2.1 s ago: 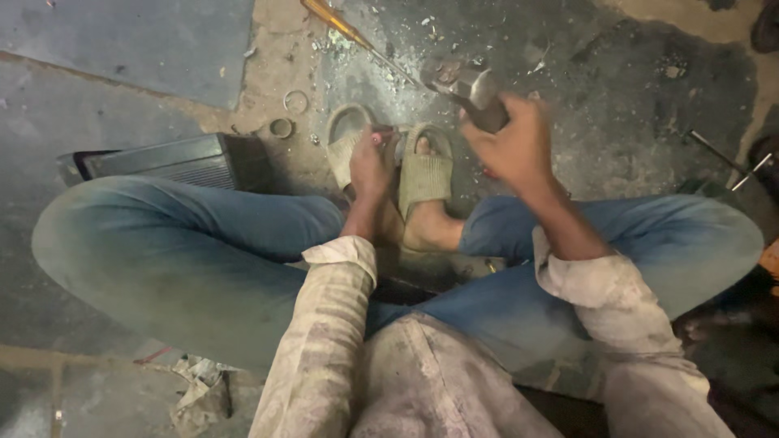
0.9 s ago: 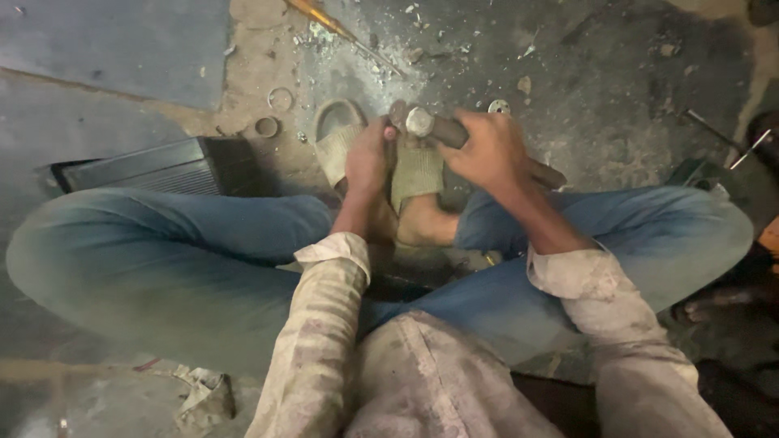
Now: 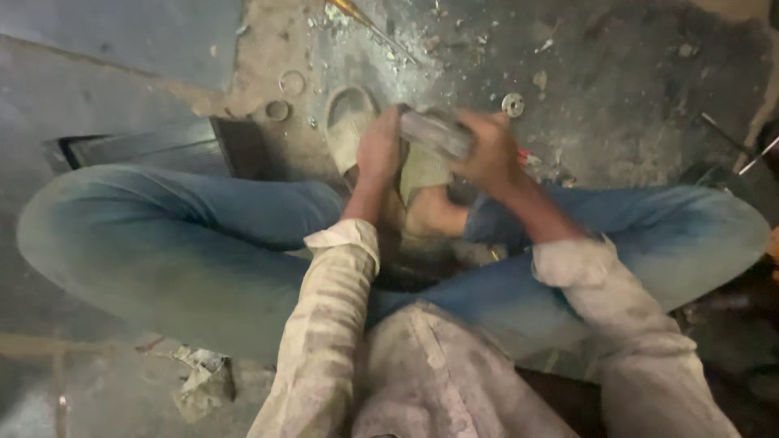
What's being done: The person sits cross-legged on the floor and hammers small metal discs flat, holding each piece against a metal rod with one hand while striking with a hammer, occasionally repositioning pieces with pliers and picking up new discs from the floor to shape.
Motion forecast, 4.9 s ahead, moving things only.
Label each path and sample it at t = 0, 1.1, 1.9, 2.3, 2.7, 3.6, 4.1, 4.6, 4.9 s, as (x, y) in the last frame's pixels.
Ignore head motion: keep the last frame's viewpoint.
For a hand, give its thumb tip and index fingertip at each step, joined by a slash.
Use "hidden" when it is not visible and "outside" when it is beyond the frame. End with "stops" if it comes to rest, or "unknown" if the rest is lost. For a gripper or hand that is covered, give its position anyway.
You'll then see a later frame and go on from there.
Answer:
hammer with dark handle: (469, 144) (504, 101) (532, 118) (540, 120) (545, 119) (442, 65) stops
red-handled screwdriver: hidden (375, 78) (378, 114) (372, 116) (395, 135) (389, 150) (400, 136) (398, 135) (404, 122)
left hand: (405, 122)/(403, 110) (390, 80)/(374, 74) (381, 107)/(391, 112) (376, 107)/(384, 109) (396, 122)/(400, 116) (388, 144)/(387, 126) (385, 139)/(375, 108) stops
right hand: (444, 153)/(454, 127) (457, 116)/(468, 105) (446, 122)/(462, 108) (446, 121)/(469, 120) (452, 113)/(475, 112) (369, 143)/(396, 110) (395, 134)/(414, 114) (392, 128)/(409, 120) (391, 118)/(403, 117)

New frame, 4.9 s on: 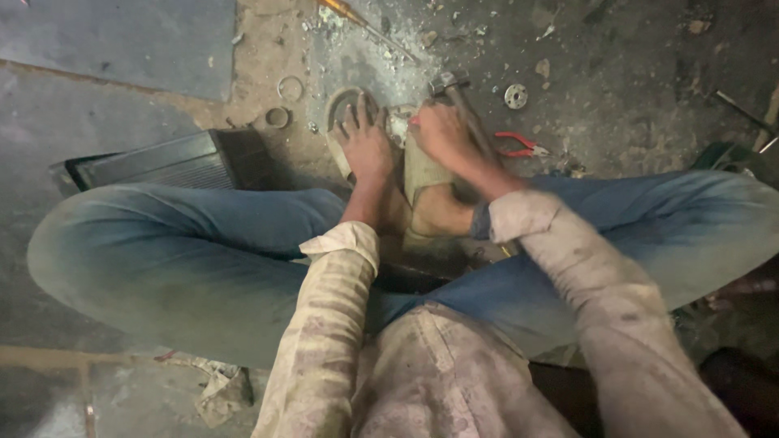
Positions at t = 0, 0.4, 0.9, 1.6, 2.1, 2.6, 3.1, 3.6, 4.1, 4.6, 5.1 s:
red-handled screwdriver: (414, 122) (416, 117) (415, 97) (421, 113) (419, 100) (410, 110) (402, 99) (399, 69) (416, 95) (434, 119) (454, 103)
round silver metal part: (399, 123) (399, 123) (399, 123) (399, 123) (399, 123) (399, 123) (399, 123) (399, 123) (399, 123) (403, 110) (378, 63)
left hand: (391, 137)/(384, 107) (390, 135)/(384, 105) (388, 135)/(384, 103) (385, 134)/(385, 105) (389, 136)/(383, 105) (393, 143)/(382, 107) (385, 133)/(383, 103) (383, 126)/(381, 101) (388, 134)/(380, 99) (399, 125)/(388, 86) (356, 22)/(373, 35)
right hand: (400, 119)/(413, 117) (396, 119)/(418, 113) (410, 101)/(419, 92) (400, 115)/(420, 106) (407, 103)/(422, 93) (407, 116)/(415, 112) (391, 103)/(403, 96) (389, 91)/(402, 74) (398, 101)/(420, 94) (426, 123)/(447, 122) (445, 108)/(463, 112)

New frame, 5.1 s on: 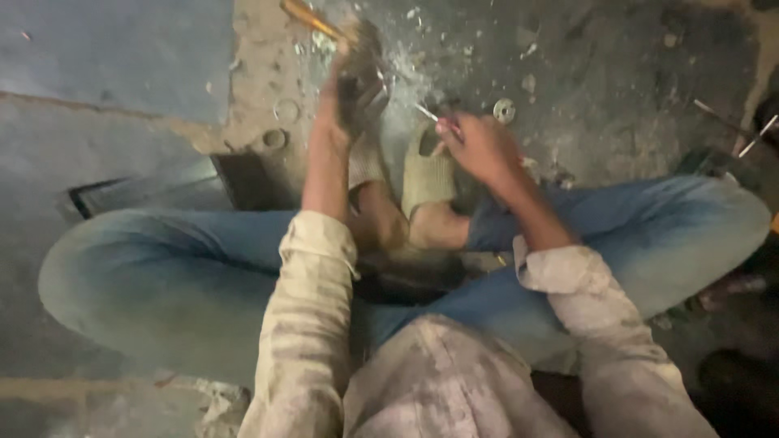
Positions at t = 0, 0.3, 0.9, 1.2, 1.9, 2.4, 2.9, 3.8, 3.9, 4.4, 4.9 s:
hammer with dark handle: (443, 113) (443, 113) (443, 113) (443, 113) (459, 141) (453, 129) (436, 137) (421, 149) (422, 148) (443, 130) (465, 137)
red-handled screwdriver: (446, 123) (450, 122) (421, 127) (411, 134) (373, 133) (381, 134) (379, 131) (382, 121) (382, 121) (378, 117) (359, 108)
round silver metal part: (372, 88) (395, 119) stops
left hand: (350, 51)/(366, 62) (390, 130)/(372, 87) (379, 123)/(368, 96) (408, 148)/(402, 124) (385, 132)/(372, 119) (385, 132)/(384, 117) (378, 125)/(385, 114) (394, 128)/(390, 113) (390, 128)/(391, 111) (382, 120)/(386, 109) (377, 104)/(357, 93)
right hand: (438, 128)/(455, 131) (438, 126)/(460, 121) (415, 133)/(428, 119) (405, 139)/(415, 122) (429, 126)/(458, 94) (424, 122)/(452, 112) (423, 149)/(440, 128) (413, 159)/(428, 124) (418, 155)/(435, 131) (432, 136)/(456, 111) (436, 119)/(463, 123)

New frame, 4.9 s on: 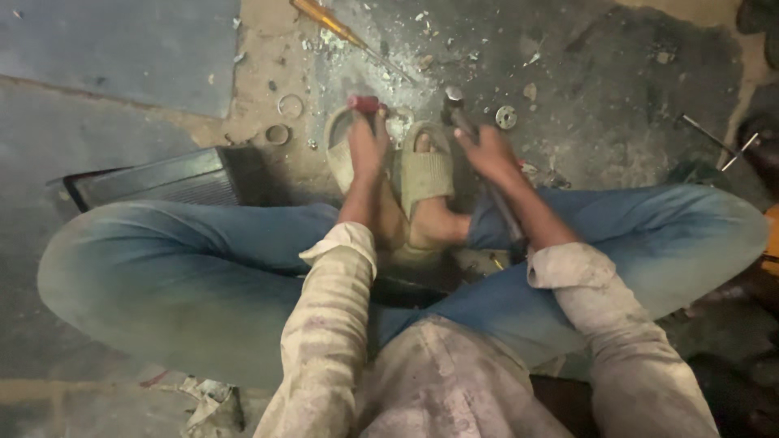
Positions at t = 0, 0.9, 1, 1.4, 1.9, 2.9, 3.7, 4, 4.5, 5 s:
hammer with dark handle: (475, 139) (464, 142) (464, 143) (462, 143) (459, 142) (467, 128) (468, 128) (465, 127) (466, 127) (475, 147)
red-handled screwdriver: (364, 106) (377, 109) (377, 111) (385, 117) (395, 123) (384, 116) (375, 106) (388, 111) (393, 118) (385, 109)
left hand: (383, 103)/(362, 91) (394, 113)/(379, 103) (390, 113)/(377, 101) (395, 118)/(391, 109) (399, 120)/(399, 112) (393, 115)/(395, 109) (392, 105)/(366, 89) (399, 115)/(394, 104) (403, 117)/(400, 110) (412, 127)/(412, 109)
right hand: (443, 121)/(468, 126) (437, 132)/(463, 139) (436, 133)/(462, 138) (437, 136)/(461, 140) (434, 136)/(461, 139) (457, 141)/(470, 117) (452, 141)/(467, 113) (454, 142)/(470, 129) (454, 142)/(469, 125) (458, 155)/(467, 123)

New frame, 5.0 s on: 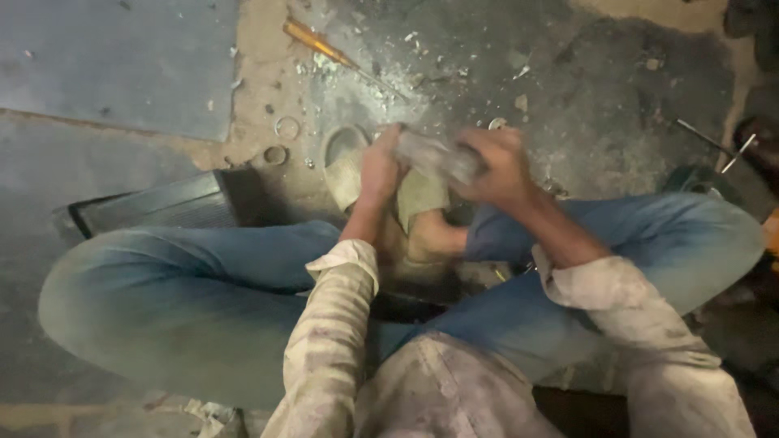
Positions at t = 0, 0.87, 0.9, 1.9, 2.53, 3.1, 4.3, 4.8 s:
hammer with dark handle: (465, 163) (464, 135) (465, 136) (457, 142) (457, 143) (459, 142) (485, 123) (476, 126)
red-handled screwdriver: (379, 128) (365, 115) (364, 110) (388, 127) (388, 128) (404, 130) (378, 119) (390, 124)
left hand: (405, 145)/(404, 127) (385, 115)/(377, 109) (382, 110)/(374, 107) (402, 132)/(397, 120) (402, 134)/(398, 119) (414, 137)/(406, 120) (394, 122)/(376, 102) (402, 131)/(396, 117)
right hand: (449, 171)/(457, 140) (450, 148)/(459, 126) (450, 149)/(460, 128) (443, 155)/(456, 139) (444, 157)/(456, 140) (445, 156)/(456, 135) (470, 138)/(483, 123) (461, 142)/(476, 126)

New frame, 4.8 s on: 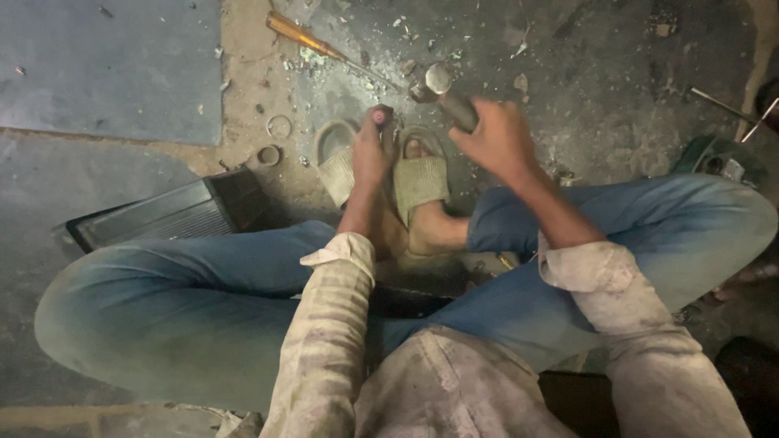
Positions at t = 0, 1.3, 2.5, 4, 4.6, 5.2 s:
hammer with dark handle: (464, 114) (454, 136) (481, 138) stops
red-handled screwdriver: (380, 117) (392, 100) (355, 71) (324, 117) (346, 146) (349, 149)
round silver metal part: hidden hidden (388, 112) (380, 143) (387, 146) (387, 146)
left hand: (393, 123)/(386, 109) (403, 121)/(390, 90) (375, 63)/(354, 46) (341, 109)/(325, 106) (361, 143)/(341, 141) (367, 144)/(356, 138)
right hand: (451, 131)/(467, 114) (443, 153)/(458, 135) (350, 129)/(369, 50) (370, 129)/(336, 111) (365, 124)/(366, 104) (410, 204)/(391, 179)

